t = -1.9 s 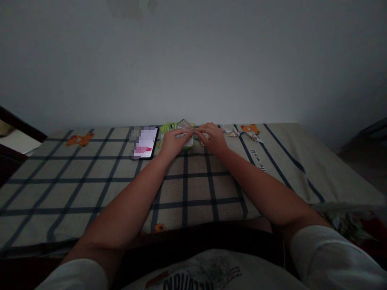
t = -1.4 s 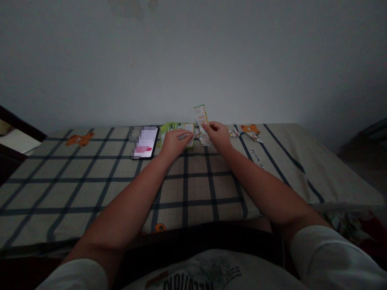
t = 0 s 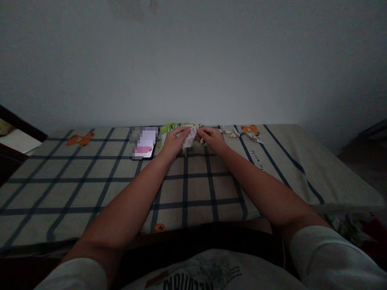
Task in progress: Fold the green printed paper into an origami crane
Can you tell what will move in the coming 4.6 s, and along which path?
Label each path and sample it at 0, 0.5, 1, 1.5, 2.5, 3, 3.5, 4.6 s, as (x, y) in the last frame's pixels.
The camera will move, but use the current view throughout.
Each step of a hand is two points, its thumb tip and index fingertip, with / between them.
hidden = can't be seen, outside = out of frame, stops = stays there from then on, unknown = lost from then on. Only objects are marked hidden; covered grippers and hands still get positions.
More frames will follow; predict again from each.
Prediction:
green and white printed paper: (190, 136) (194, 130) (193, 128) (194, 128) (191, 127) (187, 126) (189, 127) (191, 132)
left hand: (191, 130)/(192, 129) (189, 129)/(190, 130) (189, 128)/(191, 127) (184, 130)/(187, 127) (180, 129)/(181, 126) (179, 125)/(182, 124) (195, 137)/(191, 121) (193, 132)/(191, 135)
right hand: (196, 130)/(196, 136) (198, 131)/(200, 128) (191, 140)/(193, 125) (201, 127)/(200, 131) (201, 134)/(194, 127) (194, 136)/(192, 134) (194, 135)/(196, 136) (199, 127)/(199, 131)

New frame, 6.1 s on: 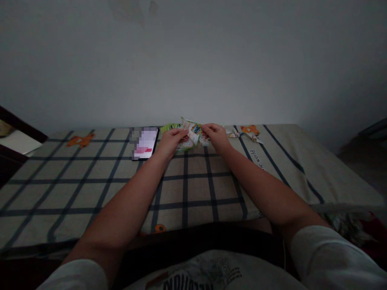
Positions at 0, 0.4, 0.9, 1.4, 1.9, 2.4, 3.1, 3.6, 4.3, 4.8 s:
green and white printed paper: (192, 132) (191, 132) (191, 133) (190, 133) (189, 134) (191, 130) (191, 128) (192, 127) (195, 124) (200, 122)
left hand: (191, 131)/(189, 133) (189, 129)/(187, 130) (185, 125)/(183, 126) (182, 124)/(180, 125) (175, 121)/(175, 124) (189, 129)/(188, 133) (189, 130)/(188, 133) (190, 130)/(189, 134) (192, 135)/(190, 136) (192, 136)/(191, 137)

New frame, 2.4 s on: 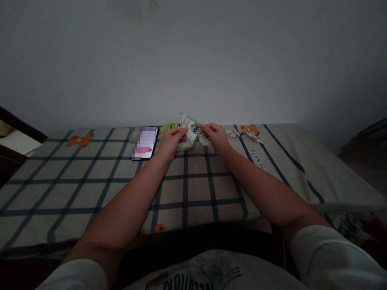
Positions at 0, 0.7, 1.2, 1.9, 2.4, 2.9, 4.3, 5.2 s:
green and white printed paper: (191, 130) (191, 128) (192, 126) (195, 124) (200, 122) (200, 121) (190, 135) (194, 135)
left hand: (189, 129)/(188, 132) (189, 130)/(188, 132) (190, 130)/(189, 134) (192, 134)/(190, 136) (192, 136)/(191, 137) (194, 138)/(192, 135) (186, 131)/(185, 128) (192, 134)/(189, 130)
right hand: (201, 126)/(201, 130) (199, 127)/(200, 130) (201, 125)/(202, 129) (204, 125)/(203, 127) (207, 122)/(207, 125) (208, 121)/(208, 125) (200, 130)/(199, 129) (201, 127)/(200, 124)

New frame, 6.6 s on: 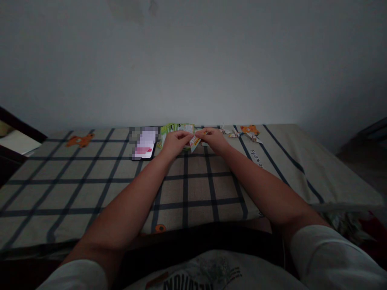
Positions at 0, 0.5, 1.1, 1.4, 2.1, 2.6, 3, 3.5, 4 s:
green and white printed paper: (195, 140) (196, 138) (196, 136) (197, 134) (198, 130) (197, 131) (197, 130) (193, 134) (191, 134)
left hand: (195, 136)/(193, 137) (193, 133)/(192, 134) (196, 137)/(193, 139) (197, 139)/(195, 141) (197, 141)/(195, 138) (198, 146)/(193, 123) (197, 141)/(192, 126) (175, 119)/(185, 132) (185, 124)/(185, 125)
right hand: (195, 135)/(196, 135) (200, 128)/(199, 133) (201, 126)/(199, 132) (202, 124)/(202, 130) (201, 126)/(201, 131) (200, 127)/(201, 131) (202, 125)/(198, 130) (198, 131)/(199, 135) (196, 133)/(199, 137)

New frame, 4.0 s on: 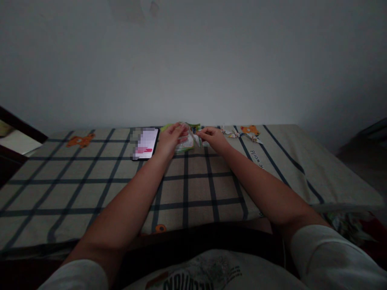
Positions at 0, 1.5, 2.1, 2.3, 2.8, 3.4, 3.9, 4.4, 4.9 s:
green and white printed paper: (191, 135) (195, 131) (193, 126) (192, 127) (194, 127) (197, 129) (194, 136) stops
left hand: (185, 124)/(185, 126) (185, 132)/(186, 129) (189, 131)/(187, 125) (189, 129)/(188, 130) (189, 130)/(187, 132) (192, 135)/(190, 129) (193, 135)/(192, 134) (194, 135)/(191, 135) (195, 135)/(191, 138)
right hand: (196, 133)/(199, 137) (203, 127)/(204, 126) (198, 138)/(199, 124) (199, 133)/(202, 128) (200, 128)/(201, 131) (201, 128)/(208, 122) (198, 132)/(202, 118) (199, 129)/(197, 126) (197, 131)/(197, 133)

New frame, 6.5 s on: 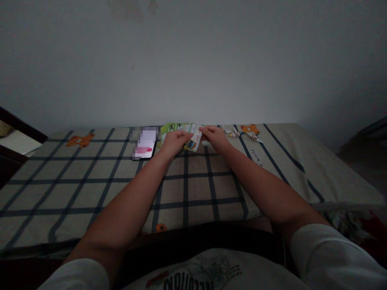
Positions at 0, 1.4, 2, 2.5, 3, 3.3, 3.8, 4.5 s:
green and white printed paper: (194, 138) (193, 130) (191, 128) (188, 130) (190, 129) (192, 130) (193, 132) (194, 134)
left hand: (194, 134)/(192, 138) (192, 132)/(188, 133) (190, 131)/(187, 132) (189, 130)/(185, 130) (189, 133)/(187, 131) (190, 134)/(190, 131) (195, 133)/(190, 135) (196, 136)/(193, 138)
right hand: (199, 128)/(199, 134) (194, 135)/(193, 137) (192, 137)/(197, 139) (193, 139)/(194, 139) (196, 138)/(192, 136) (196, 133)/(197, 132) (196, 133)/(197, 126) (196, 131)/(199, 135)

